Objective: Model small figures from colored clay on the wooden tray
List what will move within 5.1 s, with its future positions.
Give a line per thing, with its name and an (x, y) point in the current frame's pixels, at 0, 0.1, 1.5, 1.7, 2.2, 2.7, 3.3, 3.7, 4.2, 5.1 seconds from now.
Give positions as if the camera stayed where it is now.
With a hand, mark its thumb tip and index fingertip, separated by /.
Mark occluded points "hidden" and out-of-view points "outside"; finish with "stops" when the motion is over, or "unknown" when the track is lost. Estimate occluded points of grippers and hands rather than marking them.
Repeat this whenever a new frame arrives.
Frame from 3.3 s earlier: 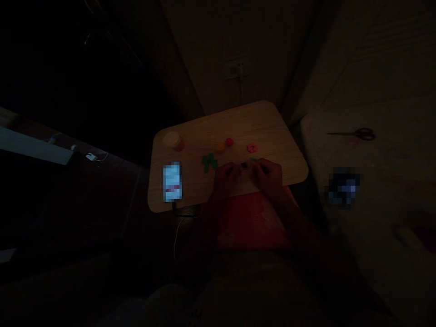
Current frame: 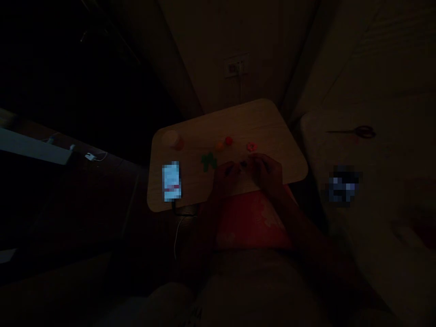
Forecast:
left hand: (238, 164)/(238, 173) (238, 164)/(238, 173) (238, 163)/(238, 172) (238, 162)/(239, 169) (235, 160)/(238, 165) (240, 164)/(241, 164) (248, 172)/(247, 167) (249, 172)/(246, 170) (238, 162)/(243, 163) (245, 169)/(241, 171)
right hand: (256, 159)/(249, 157) (254, 160)/(248, 161) (255, 160)/(249, 158) (256, 160)/(249, 156) (248, 164)/(249, 165) (254, 160)/(248, 157) (247, 167)/(245, 171) (247, 167)/(247, 174) stops

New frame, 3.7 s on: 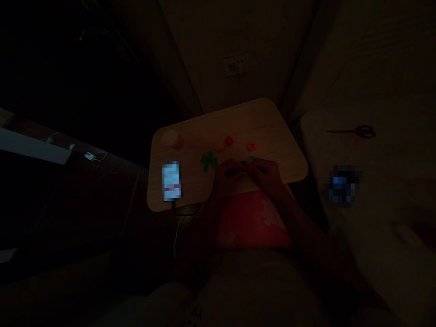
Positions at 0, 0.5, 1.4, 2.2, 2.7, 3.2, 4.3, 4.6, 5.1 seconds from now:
left hand: (249, 172)/(246, 170) (238, 162)/(243, 162) (245, 169)/(241, 170) (243, 167)/(243, 170) (243, 166)/(243, 177) (238, 163)/(243, 172) stops
right hand: (247, 167)/(247, 173) (249, 165)/(247, 172) (249, 164)/(248, 172) (247, 167)/(244, 160) (243, 171)/(242, 168) (251, 162)/(247, 159) (254, 160)/(251, 154) (255, 160)/(252, 157) (258, 157)/(252, 162)

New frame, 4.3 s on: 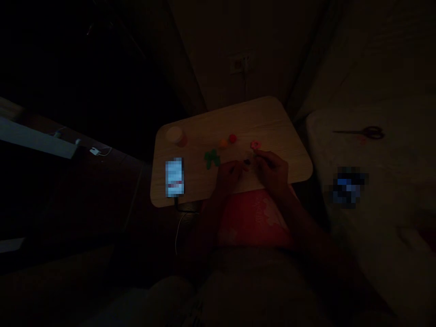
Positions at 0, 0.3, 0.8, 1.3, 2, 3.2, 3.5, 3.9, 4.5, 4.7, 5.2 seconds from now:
left hand: (244, 161)/(247, 172) (243, 161)/(247, 172) (244, 161)/(248, 171) (243, 161)/(246, 161) (244, 163)/(243, 167) (242, 158)/(245, 166) (246, 161)/(246, 177) (243, 162)/(250, 168) (246, 163)/(251, 159) (245, 164)/(250, 161) (243, 163)/(244, 159)
right hand: (258, 159)/(254, 152) (258, 158)/(255, 156) (262, 156)/(256, 161) (256, 160)/(256, 152) (246, 168)/(247, 162) (245, 170)/(244, 162) (247, 168)/(245, 165) (260, 158)/(257, 166) (260, 157)/(257, 156) stops

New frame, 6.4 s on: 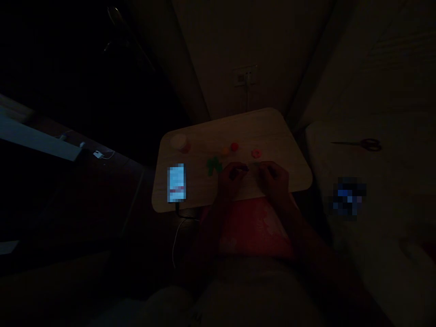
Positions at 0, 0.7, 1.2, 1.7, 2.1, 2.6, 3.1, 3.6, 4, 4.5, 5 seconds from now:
left hand: (246, 171)/(245, 167) (245, 171)/(245, 167) (245, 171)/(245, 167) (245, 171)/(245, 167) (245, 171)/(245, 167) (246, 171)/(248, 168) (248, 173)/(245, 171) (247, 172)/(245, 172) (246, 172)/(244, 171) (245, 172)/(244, 170) (235, 164)/(234, 166)
right hand: (260, 166)/(259, 170) (262, 165)/(258, 174) (257, 168)/(253, 165) (254, 171)/(257, 171) (260, 166)/(254, 164) (256, 169)/(253, 166) (253, 172)/(254, 171) (251, 174)/(252, 169) (252, 173)/(253, 170) (251, 174)/(250, 170) (251, 172)/(247, 170)

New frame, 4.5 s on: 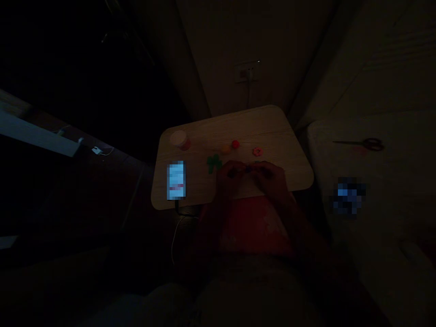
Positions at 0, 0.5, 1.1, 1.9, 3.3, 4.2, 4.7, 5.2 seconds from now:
left hand: (245, 170)/(244, 168) (235, 162)/(234, 164) (237, 166)/(239, 160) (248, 171)/(240, 162) (242, 167)/(242, 169) (241, 170)/(243, 172) (242, 171)/(244, 172) (255, 175)/(253, 167)
right hand: (251, 172)/(251, 168) (251, 171)/(247, 168) (243, 181)/(238, 175) (247, 175)/(246, 170) (255, 170)/(250, 169) (254, 171)/(252, 171) (259, 168)/(254, 162) (258, 168)/(256, 163)

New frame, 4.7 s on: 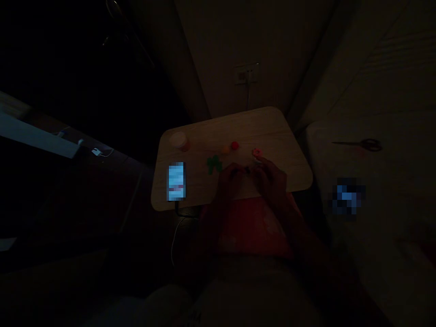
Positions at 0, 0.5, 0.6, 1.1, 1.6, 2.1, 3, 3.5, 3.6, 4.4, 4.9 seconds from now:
left hand: (241, 172)/(243, 173) (255, 176)/(252, 168) (255, 176)/(254, 168) (250, 175)/(248, 177) (251, 174)/(251, 174) (250, 172)/(246, 180) (245, 169)/(249, 178) (244, 168)/(249, 177) (244, 168)/(248, 176) (242, 167)/(247, 175) (238, 164)/(243, 174)
right hand: (258, 169)/(253, 163) (257, 169)/(256, 164) (255, 170)/(256, 165) (259, 168)/(257, 169) (259, 169)/(257, 170) (247, 179)/(246, 173) (255, 171)/(253, 172) (259, 168)/(253, 164) (260, 168)/(254, 163) (262, 167)/(257, 170) (259, 168)/(256, 165)

